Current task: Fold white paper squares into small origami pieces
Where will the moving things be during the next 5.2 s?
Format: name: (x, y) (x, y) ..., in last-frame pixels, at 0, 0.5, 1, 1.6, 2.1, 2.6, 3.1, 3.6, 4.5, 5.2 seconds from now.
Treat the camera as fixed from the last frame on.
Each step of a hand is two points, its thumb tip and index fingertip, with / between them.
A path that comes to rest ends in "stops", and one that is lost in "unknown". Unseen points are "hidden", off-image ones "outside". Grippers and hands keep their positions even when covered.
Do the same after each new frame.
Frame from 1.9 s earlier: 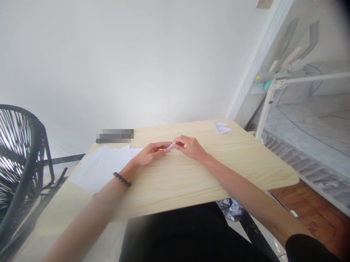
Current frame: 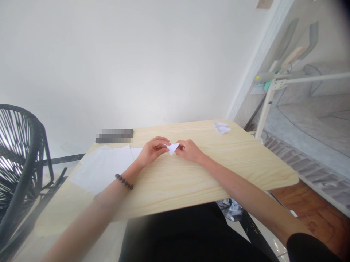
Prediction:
left hand: (169, 150)/(171, 146) (169, 145)/(174, 152) (169, 148)/(173, 150) (167, 149)/(169, 144) (166, 147)/(169, 143) (167, 146)/(169, 145) (169, 147)/(170, 146) (170, 152)/(171, 151) (168, 147)/(170, 149) (169, 150)/(170, 147)

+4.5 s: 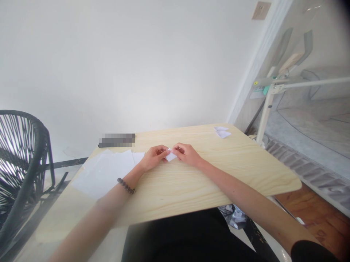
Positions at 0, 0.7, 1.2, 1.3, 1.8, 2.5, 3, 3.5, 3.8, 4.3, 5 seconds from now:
left hand: (170, 152)/(172, 153) (171, 155)/(172, 152) (171, 158)/(173, 156) (171, 155)/(173, 154) (168, 151)/(171, 151) (173, 162)/(173, 161) (174, 160)/(174, 160) (174, 158)/(174, 158) (172, 155)/(173, 155) (171, 157)/(171, 156) (167, 149)/(169, 151)
right hand: (174, 152)/(174, 153) (174, 152)/(177, 158) (174, 151)/(179, 159) (175, 151)/(180, 159) (174, 152)/(179, 158) (173, 154)/(175, 159) (174, 153)/(176, 158) (174, 152)/(178, 158) (174, 150)/(175, 155) (172, 154)/(172, 158) (174, 152)/(175, 155)

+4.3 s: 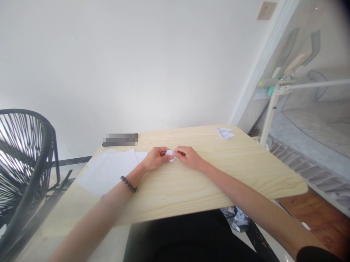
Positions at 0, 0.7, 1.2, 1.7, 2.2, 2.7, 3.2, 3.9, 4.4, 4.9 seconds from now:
small folded white origami paper: (171, 155) (172, 153) (172, 154) (171, 156) (173, 152) (173, 154) (175, 158) (175, 156) (175, 148) (174, 152)
left hand: (174, 157)/(174, 156) (170, 149)/(172, 151) (171, 150)/(172, 151) (171, 150)/(172, 153) (175, 158)/(176, 155) (172, 150)/(174, 150) (175, 154)/(176, 154) (173, 152)/(174, 151) (168, 145)/(168, 145) (175, 159)/(175, 153)
right hand: (175, 154)/(175, 158) (177, 152)/(178, 155) (177, 151)/(181, 157) (177, 152)/(179, 158) (178, 150)/(182, 157) (178, 151)/(181, 158) (178, 153)/(176, 156) (178, 151)/(176, 153) (182, 143)/(179, 144) (180, 147)/(177, 147)

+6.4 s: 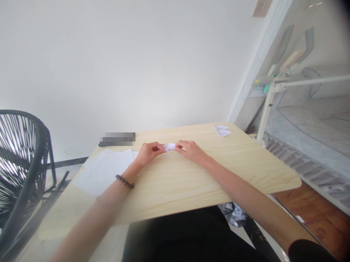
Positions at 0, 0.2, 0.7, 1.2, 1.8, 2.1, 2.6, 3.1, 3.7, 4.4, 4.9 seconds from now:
left hand: (166, 152)/(164, 151) (166, 152)/(165, 151) (168, 153)/(166, 152) (167, 152)/(164, 152) (169, 156)/(171, 148) (166, 151)/(169, 146) (167, 151)/(170, 148) (169, 151)/(170, 151) stops

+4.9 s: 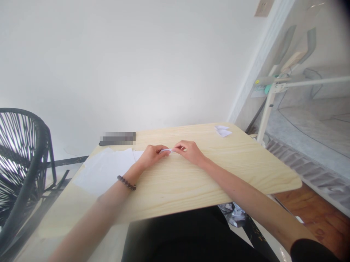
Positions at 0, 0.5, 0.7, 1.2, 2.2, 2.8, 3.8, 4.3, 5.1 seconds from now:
right hand: (175, 150)/(174, 151) (174, 152)/(173, 152) (173, 152)/(173, 152) (175, 150)/(173, 151) (179, 144)/(176, 146) (177, 149)/(174, 143) (174, 152)/(172, 152) (175, 149)/(174, 150) (176, 152)/(174, 150)

